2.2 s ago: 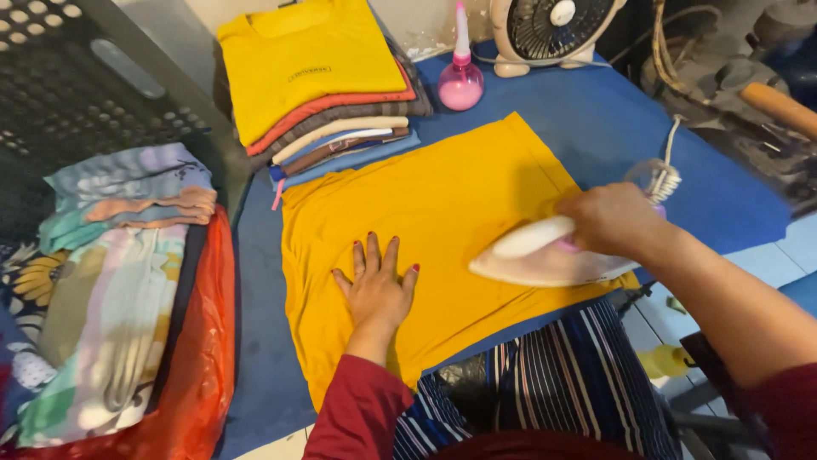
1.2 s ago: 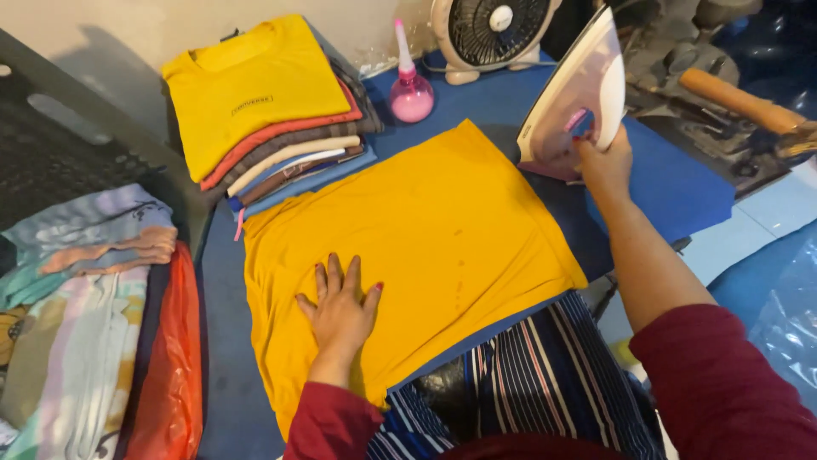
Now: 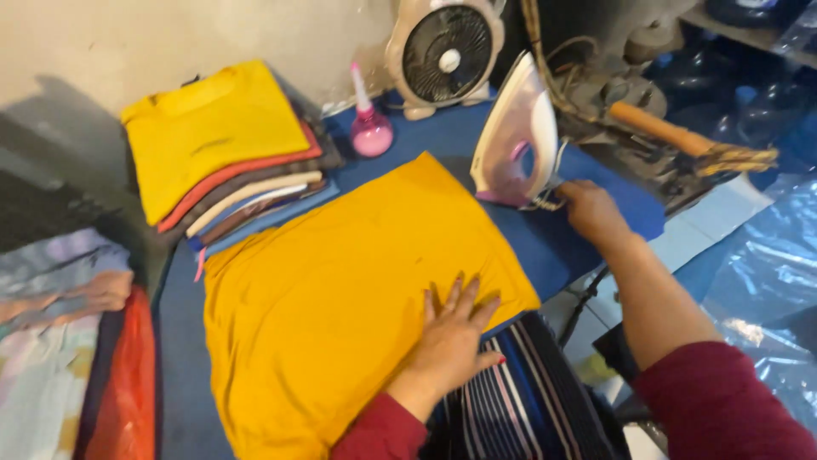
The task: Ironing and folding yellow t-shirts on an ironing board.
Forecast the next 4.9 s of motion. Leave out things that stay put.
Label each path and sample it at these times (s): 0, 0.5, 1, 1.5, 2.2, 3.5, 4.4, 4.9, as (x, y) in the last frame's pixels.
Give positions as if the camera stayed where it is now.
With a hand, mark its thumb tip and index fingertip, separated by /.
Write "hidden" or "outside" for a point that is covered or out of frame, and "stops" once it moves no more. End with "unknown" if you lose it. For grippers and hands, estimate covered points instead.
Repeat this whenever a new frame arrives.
white and pink clothes iron: (517, 138) (517, 138) (514, 131) (537, 159) stops
plain mustard-yellow t-shirt: (357, 307) (357, 307) (357, 307) (357, 307) (362, 305) (371, 262) (360, 271) (361, 268)
left hand: (502, 357)/(498, 296) (530, 290)/(526, 260) (556, 162)/(523, 149) (541, 223)/(542, 200) outside/(298, 449) (244, 334)/(231, 325) (231, 397)/(219, 357) (349, 355)/(349, 320)
right hand: (570, 201)/(557, 195) (545, 211)/(549, 210) (574, 208)/(574, 210) (612, 201)/(588, 195) (556, 294)/(544, 282) (495, 220)/(496, 217) (502, 234)/(501, 228) (456, 262)/(445, 245)

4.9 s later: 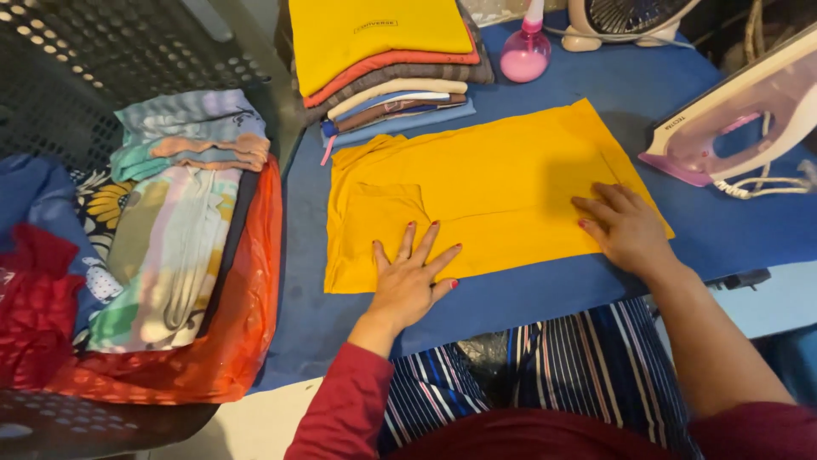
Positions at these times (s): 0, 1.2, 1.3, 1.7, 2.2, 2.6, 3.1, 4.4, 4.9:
white and pink clothes iron: (738, 121) (738, 121) (738, 121) (738, 121) (738, 121) (738, 121) (738, 121) (572, 234) (606, 218)
plain mustard-yellow t-shirt: (488, 198) (491, 202) (491, 205) (485, 198) (468, 205) stops
left hand: (456, 279)/(459, 247) (418, 273)/(406, 239) (417, 276)/(406, 242) (418, 275)/(399, 235) (439, 281)/(435, 240) (485, 254)/(493, 233) (498, 271)/(497, 234) (473, 267)/(456, 219) (474, 266)/(464, 225)
right hand: (583, 220)/(574, 199) (363, 197)/(366, 193) (363, 192)/(370, 192) (386, 204)/(389, 202) (575, 254)/(575, 230) (600, 219)/(604, 204) (574, 228)/(606, 180) (558, 230)/(552, 206) (597, 208)/(596, 183)

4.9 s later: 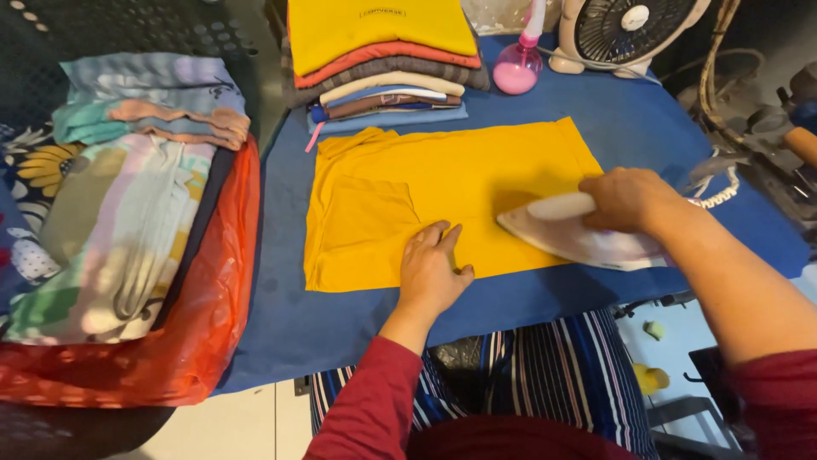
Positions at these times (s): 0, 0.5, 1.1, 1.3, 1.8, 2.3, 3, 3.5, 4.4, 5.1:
white and pink clothes iron: (590, 230) (576, 242) (627, 228) (656, 228) (552, 221) (463, 258) (437, 269) (416, 214) (425, 218) (420, 211)
left hand: (467, 267)/(458, 226) (469, 270)/(460, 229) (468, 267)/(461, 235) (467, 269)/(462, 235) (346, 294)/(353, 281) (321, 293)/(323, 279) (304, 292)/(302, 271) (362, 288)/(347, 272) (365, 291)/(348, 272) (375, 292)/(357, 263)
right hand: (584, 220)/(583, 197) (563, 235)/(556, 213) (614, 205)/(621, 201) (654, 212)/(661, 206) (568, 217)/(568, 184) (456, 258)/(452, 233) (420, 263)/(423, 238) (404, 182)/(403, 180) (423, 187)/(404, 171) (409, 187)/(404, 166)

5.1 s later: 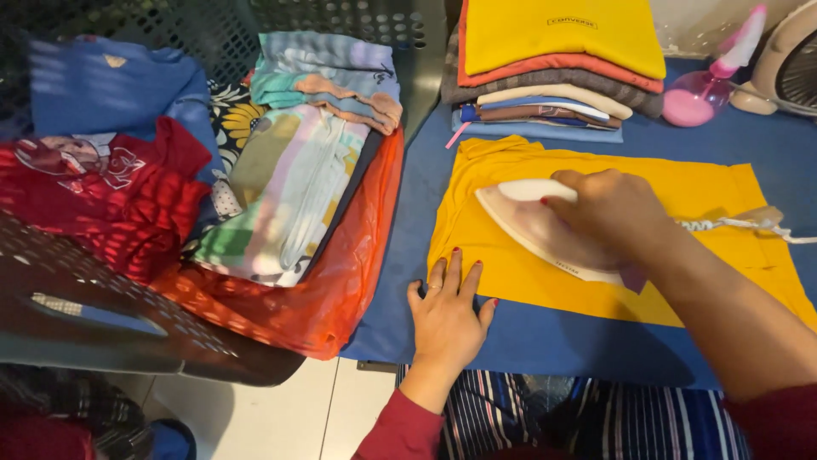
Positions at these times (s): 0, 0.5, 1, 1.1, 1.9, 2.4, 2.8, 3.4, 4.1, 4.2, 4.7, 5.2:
white and pink clothes iron: (562, 230) (569, 212) (641, 206) (641, 206) (641, 206) (641, 206) (641, 206) (582, 269) (540, 260) (529, 255) (594, 226) (559, 190)
left hand: (491, 298)/(479, 264) (485, 301)/(474, 267) (500, 236)/(503, 219) (466, 219)/(468, 210) (470, 238)/(454, 206) (456, 243)/(465, 212) (476, 267)/(473, 232) (429, 254)/(433, 230) (428, 252)/(426, 229) (427, 253)/(424, 229) (457, 175)/(441, 182) (442, 171)/(443, 174)
right hand: (554, 203)/(553, 180) (559, 178)/(563, 164) (560, 181)/(556, 171) (518, 193)/(514, 182) (510, 270)/(513, 273) (517, 286)/(502, 277) (631, 172)/(657, 121) (576, 251)/(568, 232) (527, 247)/(525, 222) (515, 237)/(511, 215) (592, 202)/(586, 183) (557, 173)/(554, 155)

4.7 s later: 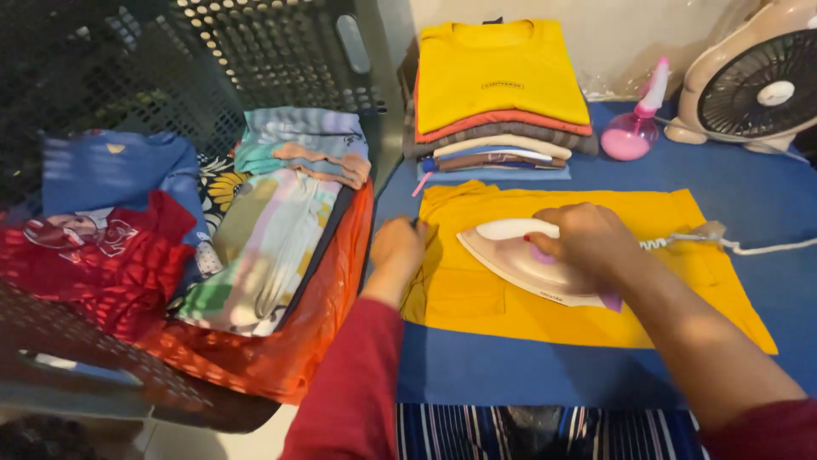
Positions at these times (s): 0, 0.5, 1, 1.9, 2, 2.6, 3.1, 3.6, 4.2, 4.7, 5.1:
white and pink clothes iron: (543, 261) (511, 230) (513, 249) (730, 236) (736, 228) outside (799, 182) (784, 189) stops
plain mustard-yellow t-shirt: (574, 266) (574, 266) (574, 266) (574, 266) (574, 266) (574, 266) (574, 266) (590, 274) (584, 293) (593, 292) (578, 294)
left hand: (423, 223)/(411, 230) (410, 221)/(413, 223) (416, 218)/(418, 208) (459, 242)/(448, 213) (459, 242)/(447, 213) (436, 228)/(429, 209) (470, 214)/(455, 208) (533, 216)/(544, 200) (481, 208)/(481, 214) (438, 235)/(443, 231) (447, 286)/(437, 260)
right hand: (537, 239)/(532, 222) (506, 215)/(504, 199) (504, 240)/(497, 224) (733, 204)/(749, 201) (743, 200)/(761, 200) outside (793, 210)/(808, 205) (701, 198)/(705, 175) (690, 223)/(693, 230) (702, 264)/(711, 269) (721, 290)/(706, 274)

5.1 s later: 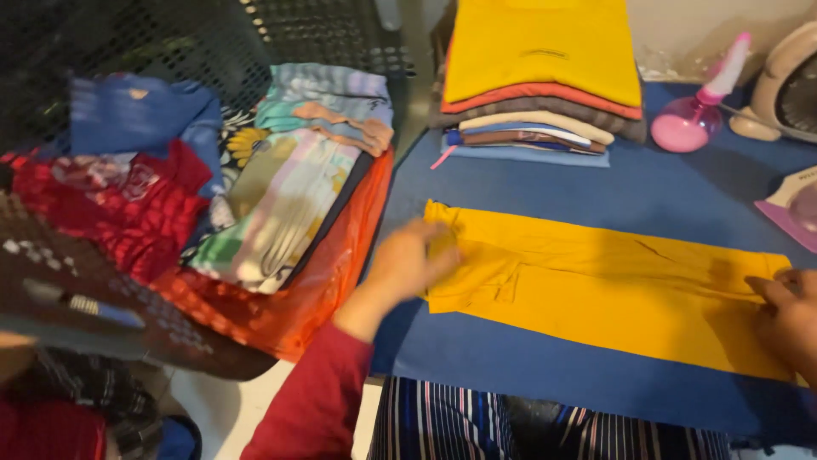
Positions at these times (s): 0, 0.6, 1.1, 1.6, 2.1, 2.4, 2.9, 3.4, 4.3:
plain mustard-yellow t-shirt: (600, 284) (598, 286) (593, 291) (594, 271) (600, 284) (586, 288) (586, 286) (577, 281) (582, 278)
left hand: (458, 257)/(451, 230) (425, 192)/(424, 183) (439, 191)/(440, 185) (443, 178)/(435, 177) (451, 200)/(447, 190) (482, 270)/(494, 215) (514, 237)/(531, 214) (520, 261)/(535, 242) (578, 269)/(598, 258)
right hand: (764, 299)/(750, 280) (773, 291)/(760, 269) (759, 262)/(777, 258) unknown

